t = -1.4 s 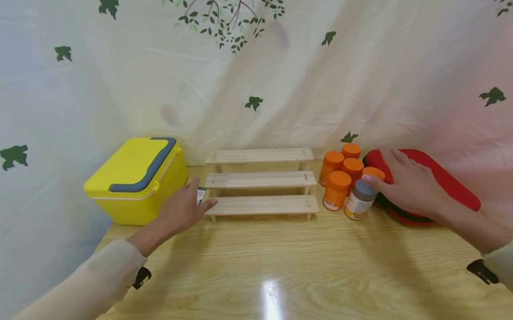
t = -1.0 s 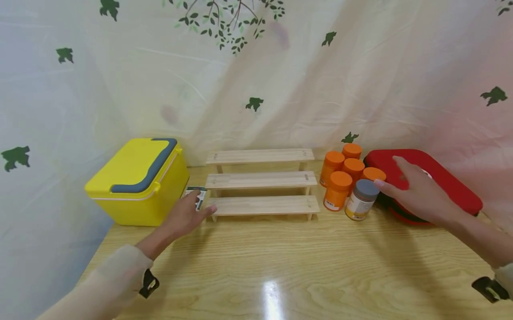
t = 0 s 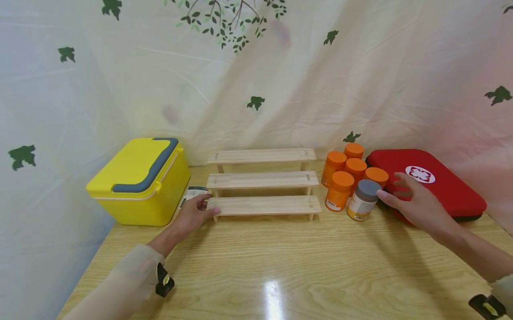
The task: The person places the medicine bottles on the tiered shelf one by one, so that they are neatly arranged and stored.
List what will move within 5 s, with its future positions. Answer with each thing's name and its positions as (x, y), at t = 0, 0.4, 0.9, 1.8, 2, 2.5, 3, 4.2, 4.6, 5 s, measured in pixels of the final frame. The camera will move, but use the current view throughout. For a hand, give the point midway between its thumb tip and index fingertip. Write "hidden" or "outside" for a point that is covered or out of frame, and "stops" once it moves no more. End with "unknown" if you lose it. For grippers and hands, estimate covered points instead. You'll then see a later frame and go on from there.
gray-capped medicine bottle: (364, 200) (364, 200) (363, 200) (362, 201) (362, 202) (362, 203) (364, 185) (280, 140) (258, 135) (247, 135)
right hand: (386, 183) (380, 188) (371, 188) (368, 189) (367, 190) (369, 191) (372, 172) (283, 125) (260, 120) (246, 120)

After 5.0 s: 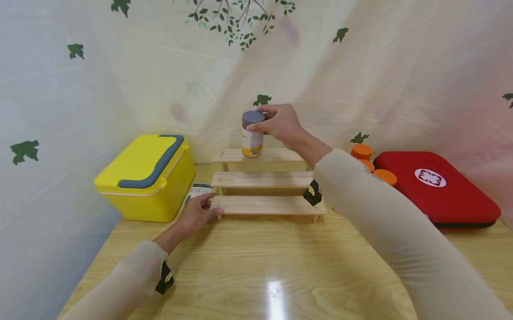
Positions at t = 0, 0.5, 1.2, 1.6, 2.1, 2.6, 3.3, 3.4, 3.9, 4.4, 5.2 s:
gray-capped medicine bottle: (252, 134) (241, 137) stops
right hand: (252, 119) (238, 124) (235, 127) (238, 124) (275, 132) (340, 136) (392, 154) (395, 156) (399, 167) (389, 176) (380, 177)

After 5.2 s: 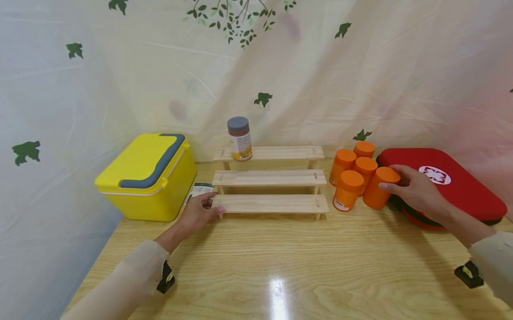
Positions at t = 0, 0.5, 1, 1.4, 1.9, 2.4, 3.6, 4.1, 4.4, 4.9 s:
plain orange medicine bottle: (381, 188) (387, 187) (392, 163) (359, 144) (308, 135) (277, 134) stops
right hand: (382, 176) (393, 175) (396, 153) (363, 131) (309, 122) (276, 122) (276, 120) (298, 122) (326, 130) (369, 148)

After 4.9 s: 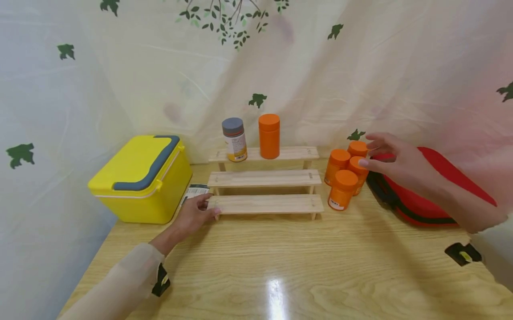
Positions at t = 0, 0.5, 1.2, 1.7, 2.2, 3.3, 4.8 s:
orange medicine bottle with white barcode: (343, 190) (343, 190) (343, 190) (341, 191) (339, 191) (341, 153) (300, 135)
right hand: (362, 148) (367, 168) (353, 180) (345, 180) (343, 181) (349, 140) (304, 119)

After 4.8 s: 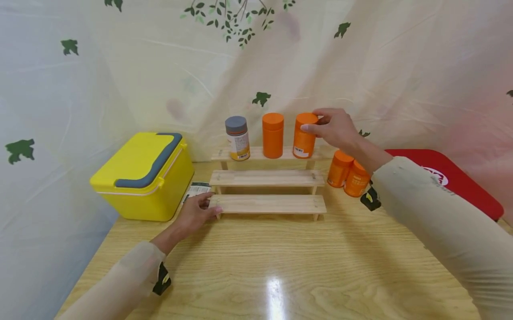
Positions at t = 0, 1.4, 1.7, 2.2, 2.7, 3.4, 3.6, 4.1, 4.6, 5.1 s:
orange medicine bottle with pale lettering: (358, 180) (358, 180) (358, 180) (358, 180) (358, 180) (363, 181) (363, 180) (362, 179) (362, 181) (376, 177)
right hand: (308, 119) (340, 122) (367, 131) (395, 148) (385, 160) (364, 162) (361, 164) (358, 166) (359, 166) (372, 162)

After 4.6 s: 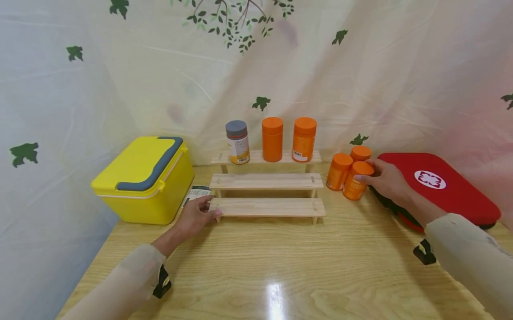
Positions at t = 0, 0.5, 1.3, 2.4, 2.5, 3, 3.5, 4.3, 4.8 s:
orange medicine bottle with pale lettering: (358, 180) (370, 176) (351, 173) (263, 169) (259, 169) (246, 168) stops
right hand: (358, 169) (370, 165) (353, 162) (261, 157) (257, 157) (242, 157) (237, 158) (238, 157) (259, 156)

